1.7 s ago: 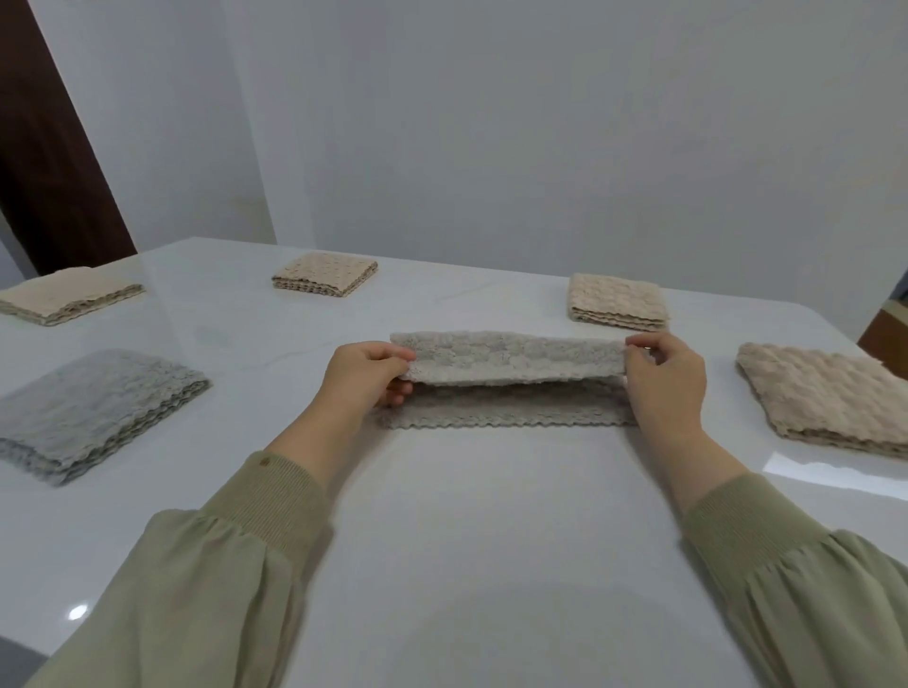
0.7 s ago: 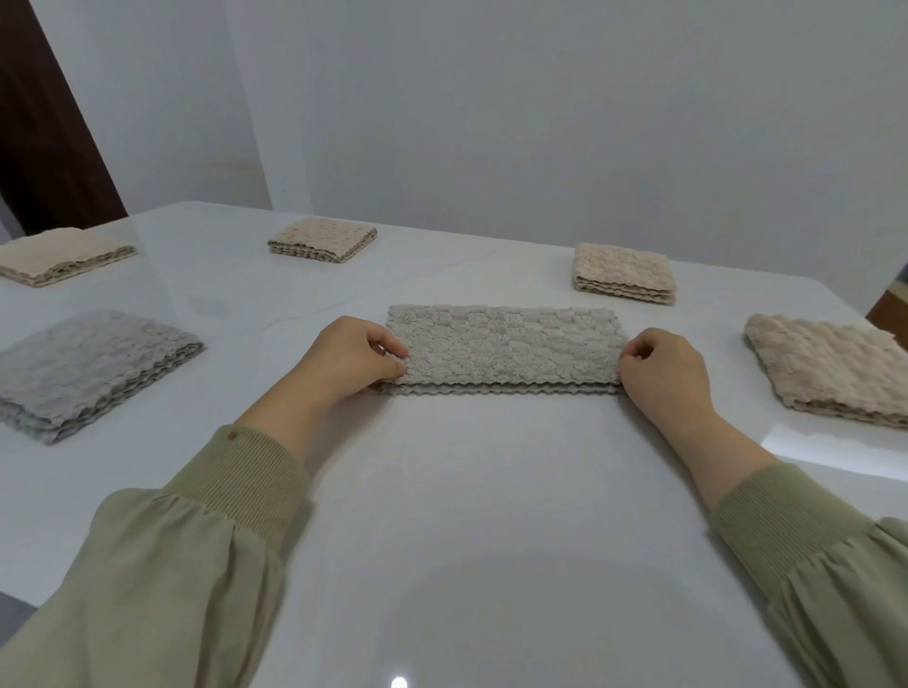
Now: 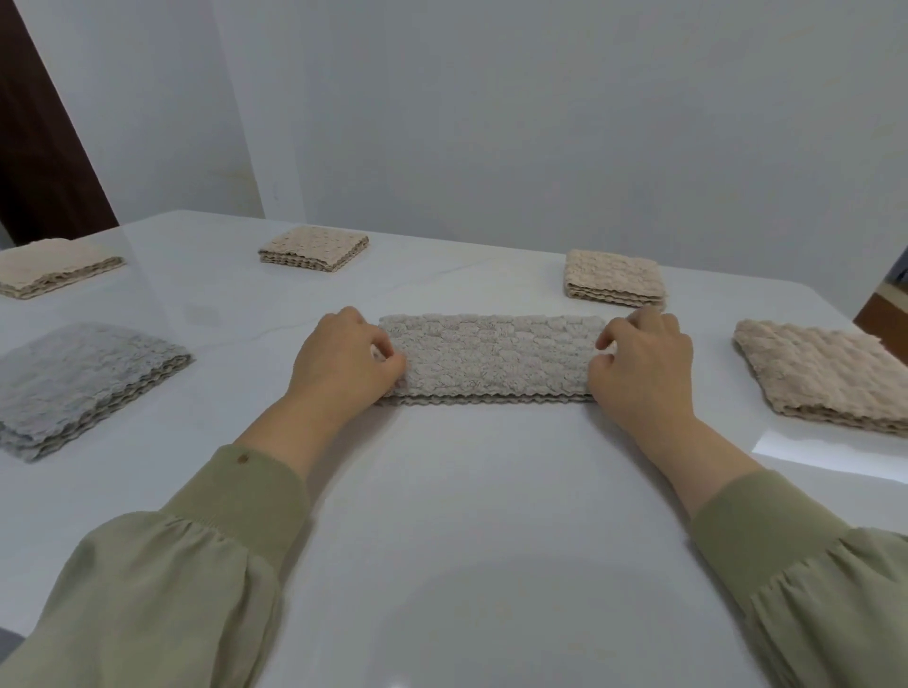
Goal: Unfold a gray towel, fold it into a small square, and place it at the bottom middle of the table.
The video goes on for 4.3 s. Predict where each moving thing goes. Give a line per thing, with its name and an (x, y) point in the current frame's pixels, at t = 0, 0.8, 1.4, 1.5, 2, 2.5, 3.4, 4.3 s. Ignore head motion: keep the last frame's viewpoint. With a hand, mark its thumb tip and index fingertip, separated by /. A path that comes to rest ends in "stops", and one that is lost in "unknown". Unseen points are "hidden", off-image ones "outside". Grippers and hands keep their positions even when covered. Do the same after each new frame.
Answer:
gray textured towel: (492, 357) (498, 360) (506, 362) (508, 361) (508, 361) (509, 360) (509, 343) (535, 421)
left hand: (396, 349)/(392, 357) (465, 346)/(453, 317) (521, 335)/(510, 296) (530, 358)/(514, 318) (531, 361)/(512, 326) (535, 367)/(512, 321) (499, 304)/(460, 331) (492, 335)/(479, 353)
right hand: (615, 359)/(607, 354) (517, 339)/(523, 318) (570, 342)/(577, 323) (572, 343)/(578, 325) (594, 330)/(602, 321) (573, 315)/(588, 298) (545, 352)/(562, 337) (557, 317)/(553, 323)

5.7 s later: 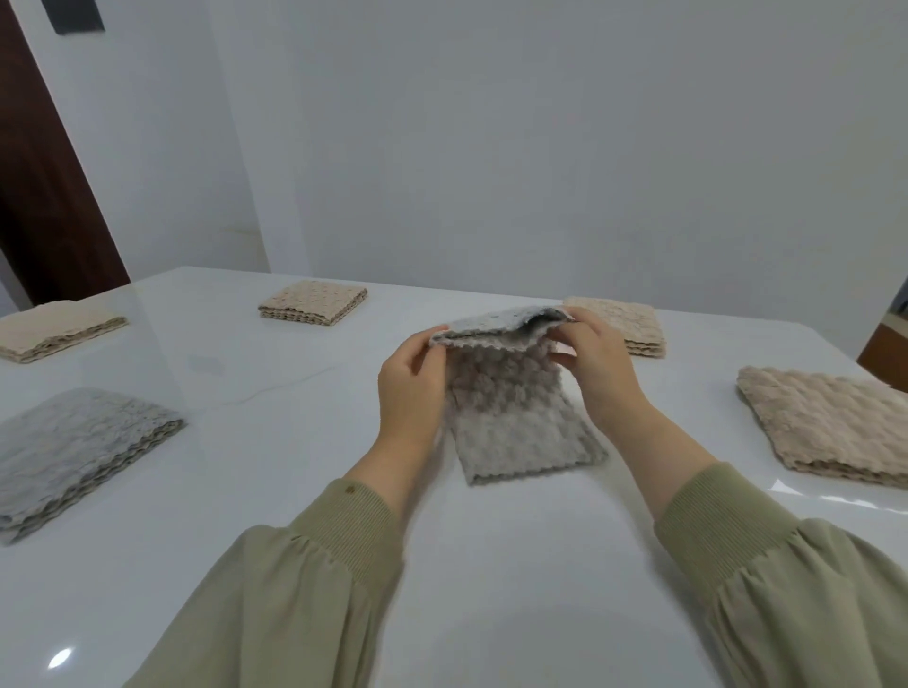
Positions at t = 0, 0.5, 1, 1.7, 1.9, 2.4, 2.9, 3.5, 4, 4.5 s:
gray textured towel: (511, 390) (517, 406) (522, 417) (510, 421) (511, 421) (509, 422) (514, 422) (506, 423) (513, 412) (510, 403)
left hand: (438, 348)/(458, 334) (468, 403)/(469, 392) (479, 435)/(480, 413) (476, 428)/(471, 422) (442, 388)/(447, 378) (440, 387)/(460, 386) (451, 369)/(466, 348) (477, 416)/(471, 382) (501, 458)/(516, 417) (456, 420)/(484, 400)
right hand: (556, 330)/(536, 322) (578, 385)/(577, 381) (593, 417)/(584, 409) (499, 400)/(496, 372) (497, 398)/(494, 367) (497, 399)/(494, 370) (497, 400)/(494, 370) (538, 393)/(538, 364) (518, 466)/(522, 412) (546, 446)/(536, 390)

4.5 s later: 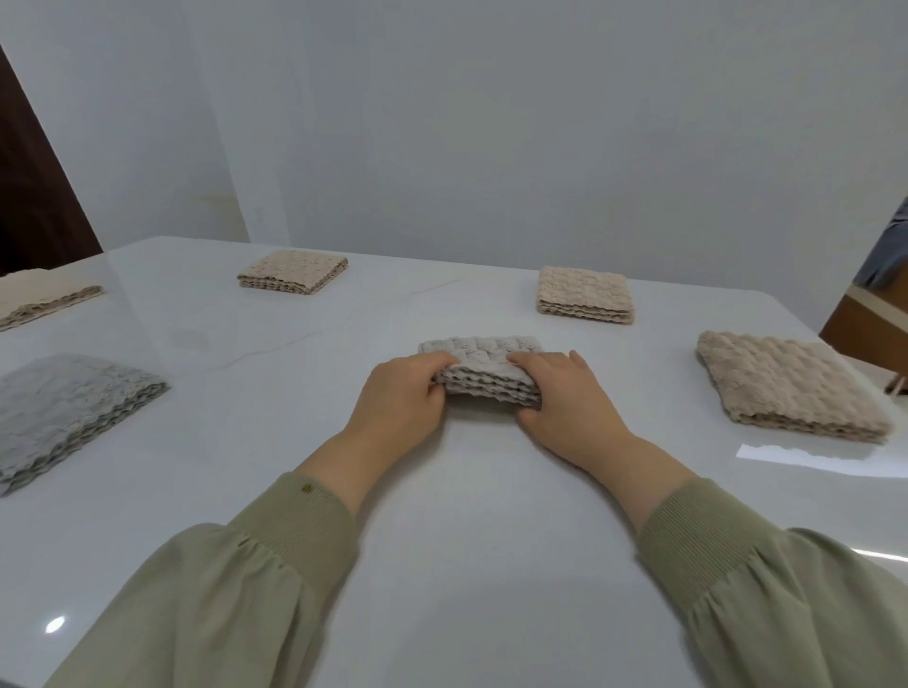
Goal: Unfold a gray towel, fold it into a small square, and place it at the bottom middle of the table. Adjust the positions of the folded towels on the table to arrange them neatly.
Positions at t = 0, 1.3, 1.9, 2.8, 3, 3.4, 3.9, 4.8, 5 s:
gray textured towel: (484, 366) (624, 547) (667, 637) (619, 566) (623, 568) (621, 568) (617, 574) stops
left hand: (431, 380)/(457, 361) (523, 590)/(566, 540) (545, 545)/(576, 528) (541, 448)/(538, 416) (557, 451)/(552, 420) (565, 459)/(554, 420) (555, 393)/(537, 361) (488, 473)/(486, 453) (483, 611)/(440, 573)
right hand: (515, 404)/(507, 352) (710, 634)/(664, 573) (837, 654)/(751, 546) (725, 477)/(695, 469) (720, 480)/(697, 450) (709, 484)/(699, 445) (642, 417)/(639, 409) (626, 418)/(604, 441) (636, 426)/(605, 442)

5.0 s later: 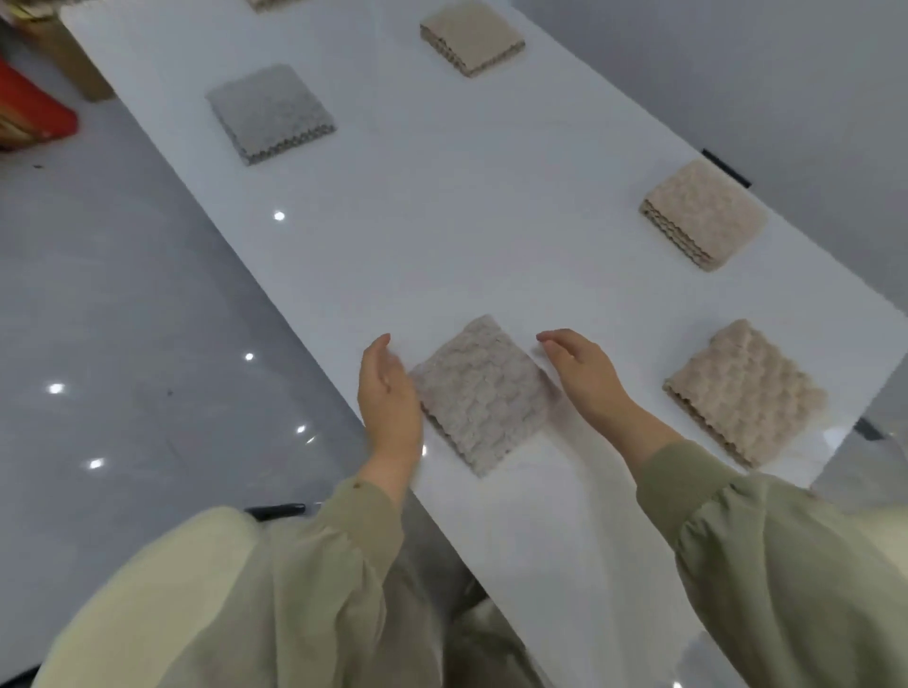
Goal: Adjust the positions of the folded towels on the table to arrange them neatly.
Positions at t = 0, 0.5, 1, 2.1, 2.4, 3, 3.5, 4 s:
gray textured towel: (271, 112) (271, 112) (271, 112) (271, 112) (270, 116) (286, 137) stops
left hand: (390, 355)/(390, 332) (449, 391)/(406, 372) (418, 365)/(396, 307) (280, 106)/(288, 43) (277, 89)/(289, 43) (257, 73)/(280, 62) (264, 73)/(282, 61) (270, 82)/(290, 71)
right hand: (548, 340)/(533, 336) (488, 335)/(472, 319) (479, 330)/(485, 292) (314, 109)/(352, 88) (312, 111)/(347, 95) (284, 109)/(326, 112) (303, 119)/(343, 122) (285, 96)/(331, 110)

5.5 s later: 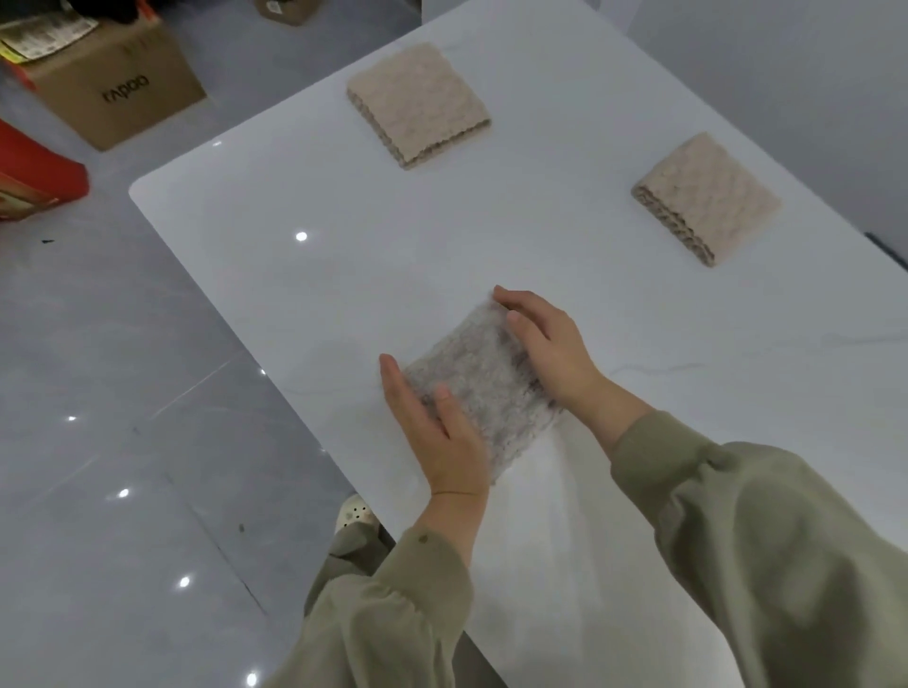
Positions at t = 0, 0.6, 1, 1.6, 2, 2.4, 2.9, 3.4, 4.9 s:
gray textured towel: (482, 386) (503, 402) stops
folded beige towel: (418, 104) (418, 104) (418, 104) (418, 104) (418, 104) (414, 95) (406, 99) (405, 94) (384, 46)
left hand: (435, 386)/(388, 357) (447, 333)/(425, 264) (315, 178)/(320, 76) (299, 38)/outside (337, 16)/outside (396, 16)/(415, 9) (395, 46)/(414, 35) (394, 58)/(409, 38) (357, 8)/outside
right hand: (506, 313)/(492, 293) (514, 280)/(517, 255) (383, 181)/(433, 149) (361, 50)/(427, 32) (397, 47)/(448, 46) (460, 92)/(483, 104) (444, 93)/(475, 97) (438, 87)/(473, 91) (357, 32)/(401, 70)

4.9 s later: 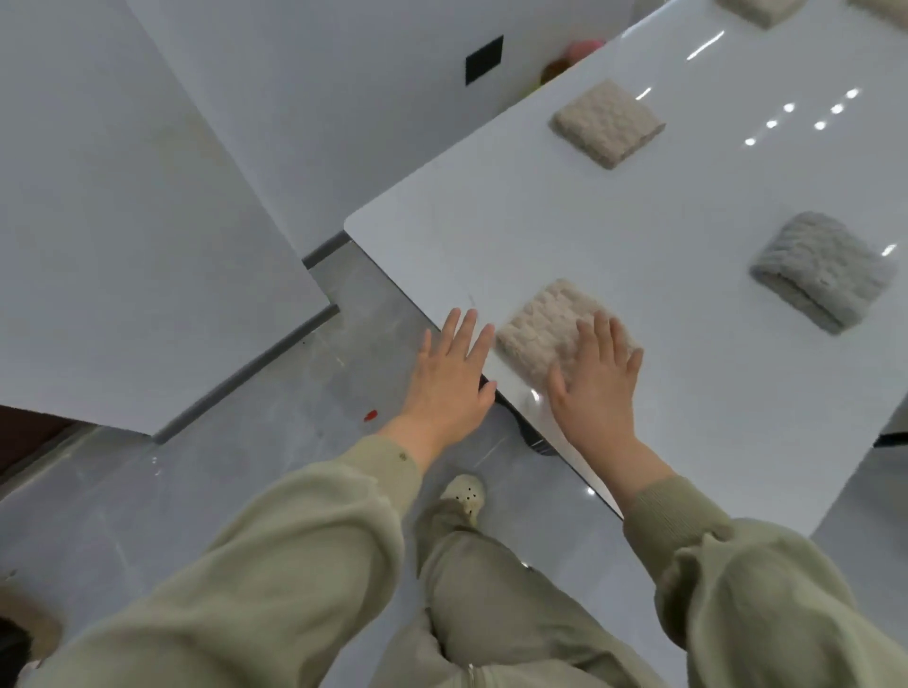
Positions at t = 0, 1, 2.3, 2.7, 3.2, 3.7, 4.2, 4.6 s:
folded beige towel: (559, 338) (565, 342) (578, 357) stops
left hand: (492, 372)/(485, 315) (556, 295)/(562, 270) (439, 230)/(447, 176) (321, 155)/(335, 108) (339, 94)/(364, 53) (435, 93)/(464, 59) (522, 76)/(547, 55) (579, 79)/(600, 69)
right hand: (556, 361)/(582, 322) (605, 347)/(642, 343) (465, 237)/(498, 211) (365, 156)/(400, 137) (370, 96)/(412, 96) (458, 82)/(497, 98) (549, 85)/(578, 102) (643, 122)/(660, 132)

